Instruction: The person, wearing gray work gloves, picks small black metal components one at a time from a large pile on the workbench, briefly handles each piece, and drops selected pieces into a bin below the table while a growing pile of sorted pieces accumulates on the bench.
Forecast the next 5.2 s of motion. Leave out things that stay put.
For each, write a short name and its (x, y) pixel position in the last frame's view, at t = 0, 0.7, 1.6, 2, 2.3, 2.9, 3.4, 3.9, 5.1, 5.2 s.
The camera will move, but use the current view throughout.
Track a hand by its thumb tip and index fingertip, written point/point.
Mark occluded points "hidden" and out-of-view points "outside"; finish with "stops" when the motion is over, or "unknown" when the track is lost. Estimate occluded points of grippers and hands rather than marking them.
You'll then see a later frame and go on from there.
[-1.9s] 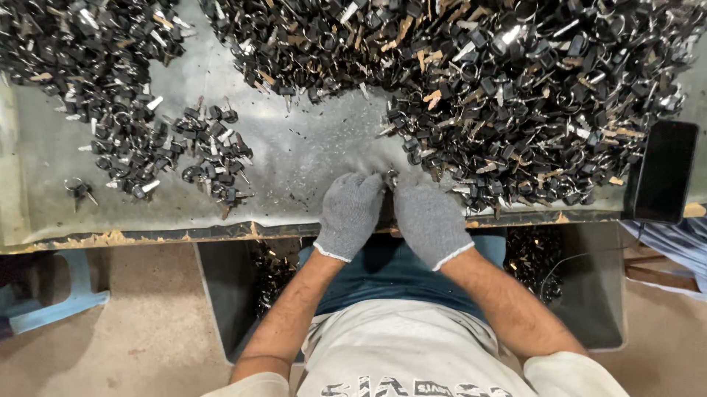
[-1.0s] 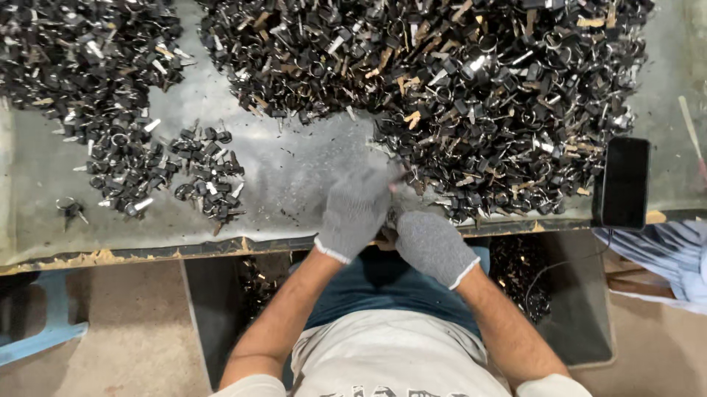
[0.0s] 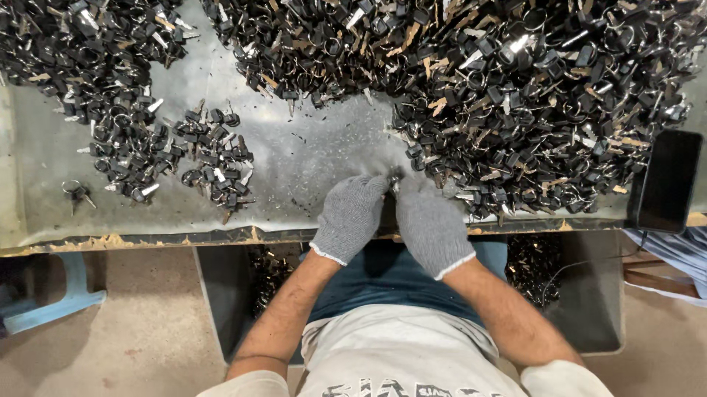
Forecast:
black-headed keys on a ring: (394, 180) (385, 167) (390, 171) (390, 171) (394, 177) (391, 176) (387, 191) (390, 183) (392, 176) (390, 177)
left hand: (381, 197)/(383, 186) (381, 185)/(378, 166) (380, 190)/(380, 174) (379, 192)/(380, 176) (382, 189)/(384, 173) (377, 194)/(373, 171) (381, 207)/(380, 194) (377, 198)/(372, 190) (378, 192)/(382, 171) (378, 193)/(378, 182)
right hand: (410, 191)/(416, 181) (408, 204)/(422, 180) (401, 190)/(411, 183) (398, 192)/(410, 183) (403, 195)/(413, 180) (397, 188)/(406, 182) (406, 215)/(407, 201) (402, 209)/(415, 176) (410, 202)/(414, 184) (405, 200)/(418, 196)

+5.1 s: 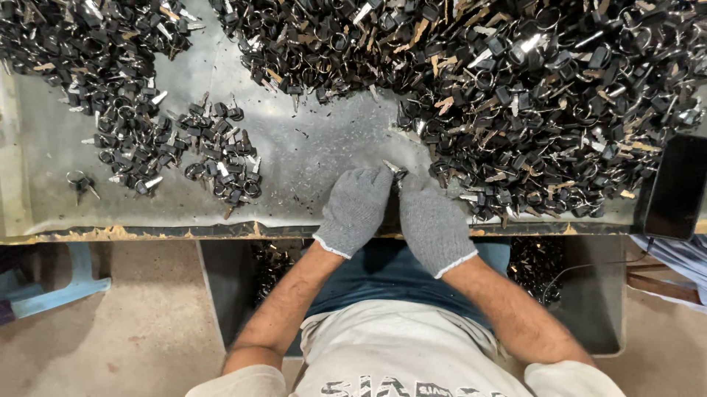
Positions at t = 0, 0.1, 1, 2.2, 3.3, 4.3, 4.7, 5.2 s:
black-headed keys on a ring: (397, 173) (395, 174) (396, 173) (394, 174) (341, 177) hidden hidden hidden
small cluster of black keys: (221, 152) (221, 152) (221, 152) (221, 152) (221, 152) (122, 134) (123, 100) hidden
medium pile of black keys: (102, 66) (102, 66) (102, 66) (102, 66) (102, 66) (70, 51) (69, 23) (60, 14)
small metal trimming tool: hidden hidden hidden (403, 196) (404, 190) (437, 217) (441, 224) (406, 212)
left hand: (382, 188)/(387, 168) (382, 190)/(382, 179) (382, 189)/(392, 173) (382, 198)/(385, 177) (339, 173)/(337, 180) (170, 154)/(35, 138) (148, 125)/(26, 62) (215, 105)/(190, 92)
right hand: (414, 199)/(419, 182) (409, 197)/(422, 194) (399, 212)/(407, 213) (395, 206)/(402, 200) (404, 204)/(417, 176) (427, 223)/(435, 202) (433, 231)/(441, 222) (403, 225)/(410, 205)

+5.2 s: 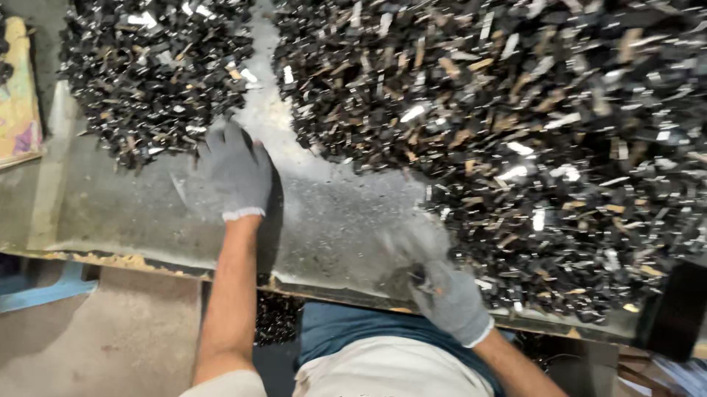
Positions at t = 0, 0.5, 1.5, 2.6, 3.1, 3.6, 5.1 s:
medium pile of black keys: (155, 72) (178, 105) stops
small metal trimming tool: (418, 273) (394, 273) hidden hidden hidden hidden hidden
left hand: (256, 146)/(236, 132) (255, 146)/(245, 135) (438, 254)/(429, 238) (404, 248)/(409, 230) (405, 241)/(405, 224) (404, 250)/(412, 233) (401, 262)/(402, 246)
right hand: (413, 286)/(423, 267) (391, 286)/(398, 259) (407, 290)/(417, 281) (418, 260)/(433, 251) (426, 258)/(436, 252) (430, 264)/(436, 242) (422, 272)/(427, 260)

